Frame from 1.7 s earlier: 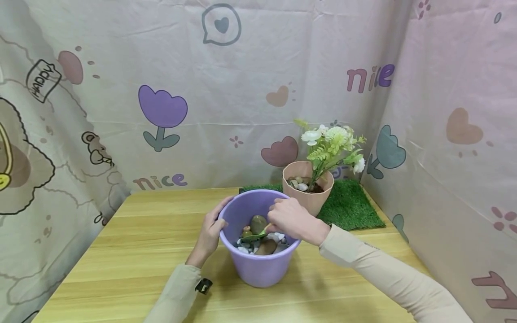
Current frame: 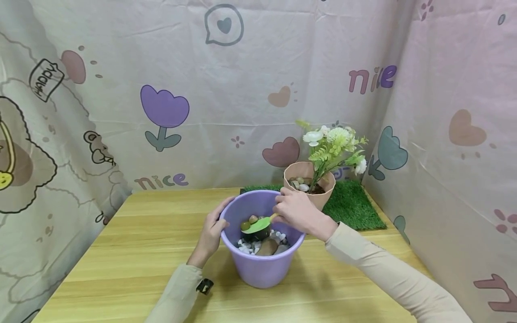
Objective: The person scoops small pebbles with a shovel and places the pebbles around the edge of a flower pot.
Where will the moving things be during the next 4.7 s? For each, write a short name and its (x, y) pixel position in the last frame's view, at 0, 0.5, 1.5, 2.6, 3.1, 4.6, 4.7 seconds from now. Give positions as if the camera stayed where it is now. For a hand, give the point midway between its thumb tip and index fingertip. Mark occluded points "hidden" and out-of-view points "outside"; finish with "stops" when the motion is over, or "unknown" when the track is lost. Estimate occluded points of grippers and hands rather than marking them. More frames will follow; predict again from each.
green shovel with wooden handle: (265, 223) (266, 214) (262, 212) (271, 209) (272, 206) (277, 208) (279, 208)
small yellow-brown pebble: (246, 225) (242, 221) (234, 218) (251, 206) (251, 203) (257, 203) (257, 204)
small pinkish pebble: (253, 219) (248, 214) (247, 215) (260, 208) (260, 205) (266, 206) (267, 206)
right hand: (270, 221) (271, 212) (269, 208) (281, 206) (282, 207) (287, 210) (289, 210)

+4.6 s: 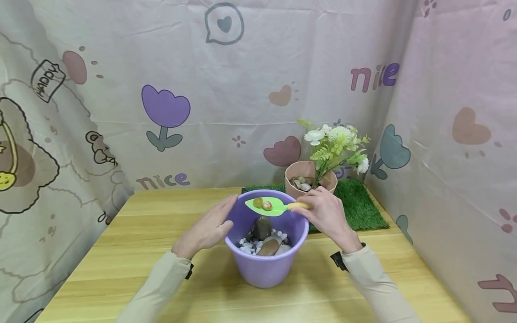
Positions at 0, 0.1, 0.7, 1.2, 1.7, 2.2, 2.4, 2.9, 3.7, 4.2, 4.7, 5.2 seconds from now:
green shovel with wooden handle: (279, 207) (280, 208) (305, 192) (325, 183) (324, 183) (319, 187) (319, 187) (321, 183) (309, 180) (293, 190) (281, 205) (281, 209)
small yellow-brown pebble: (258, 203) (259, 203) (284, 187) (305, 176) (305, 179) hidden hidden hidden hidden hidden hidden hidden
small pinkish pebble: (267, 205) (268, 206) (293, 190) (314, 179) (313, 181) hidden hidden hidden hidden hidden hidden hidden
right hand: (288, 210) (290, 210) (319, 194) (338, 183) (332, 183) (326, 185) (327, 185) (330, 179) (322, 183) (307, 193) (292, 207) (289, 209)

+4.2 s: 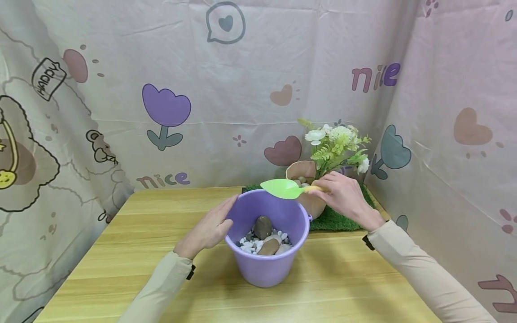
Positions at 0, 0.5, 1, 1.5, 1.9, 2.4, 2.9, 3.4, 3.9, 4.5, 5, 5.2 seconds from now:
green shovel with wooden handle: (294, 189) (282, 205) (282, 209) (284, 211) (284, 219) (283, 221) (276, 222) (274, 223) (272, 226) (266, 225) (263, 224) (263, 222)
large gray-brown oval stone: (263, 227) (263, 227) (263, 227) (263, 227) (263, 227) (260, 228) (253, 230) (252, 230) (255, 231) (249, 229) stops
right hand: (308, 192) (293, 206) (290, 208) (291, 211) (292, 213) (285, 208) (280, 213) (278, 217) (276, 221) (270, 219) stops

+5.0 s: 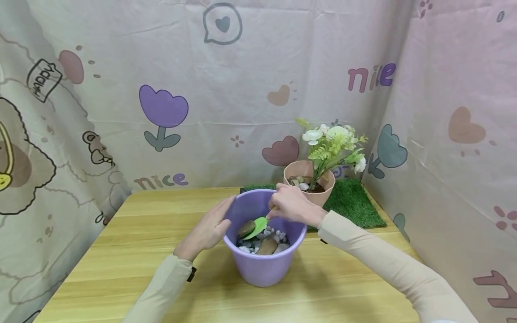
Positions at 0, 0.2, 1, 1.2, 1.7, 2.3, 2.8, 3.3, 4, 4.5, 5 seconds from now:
green shovel with wooden handle: (262, 223) (261, 222) (266, 210) (266, 210) (266, 210) (270, 209) (299, 189) (312, 184) (323, 181) (322, 184) (327, 181)
large gray-brown oval stone: (246, 229) (245, 227) (246, 211) (247, 211) (246, 211) (249, 207) (277, 186) (294, 180) (307, 178) (303, 185) (300, 186)
right hand: (265, 219) (266, 217) (271, 208) (272, 208) (271, 209) (277, 206) (308, 190) (322, 184) (332, 181) (328, 184) (334, 178)

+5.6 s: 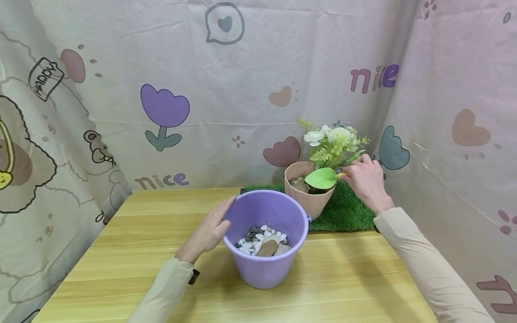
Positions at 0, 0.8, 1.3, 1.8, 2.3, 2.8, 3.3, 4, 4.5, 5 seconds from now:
green shovel with wooden handle: (330, 178) (324, 177) (307, 184) (293, 194) (284, 217) (288, 233) (290, 238) (282, 226) (272, 229) (263, 229)
flat brown oblong stone: (268, 249) (268, 249) (268, 249) (268, 249) (268, 249) (268, 249) (268, 249) (253, 244) (250, 240) (244, 239)
right hand: (338, 176) (333, 181) (318, 186) (304, 197) (295, 213) (298, 224) (296, 227) (288, 220) (277, 222) (269, 225)

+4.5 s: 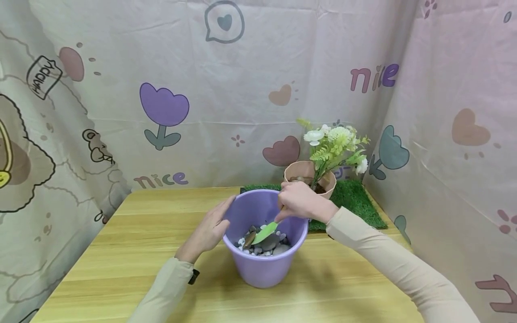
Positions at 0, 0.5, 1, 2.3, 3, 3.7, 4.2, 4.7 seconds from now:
green shovel with wooden handle: (271, 228) (263, 228) (261, 230) (271, 230) (269, 227) (271, 218) (269, 213) (270, 207)
flat brown oblong stone: (250, 240) (244, 238) (242, 236) (253, 234) (256, 227) (254, 221) (249, 215) (249, 205)
right hand: (277, 221) (269, 224) (267, 227) (277, 224) (274, 222) (274, 216) (275, 210) (279, 206)

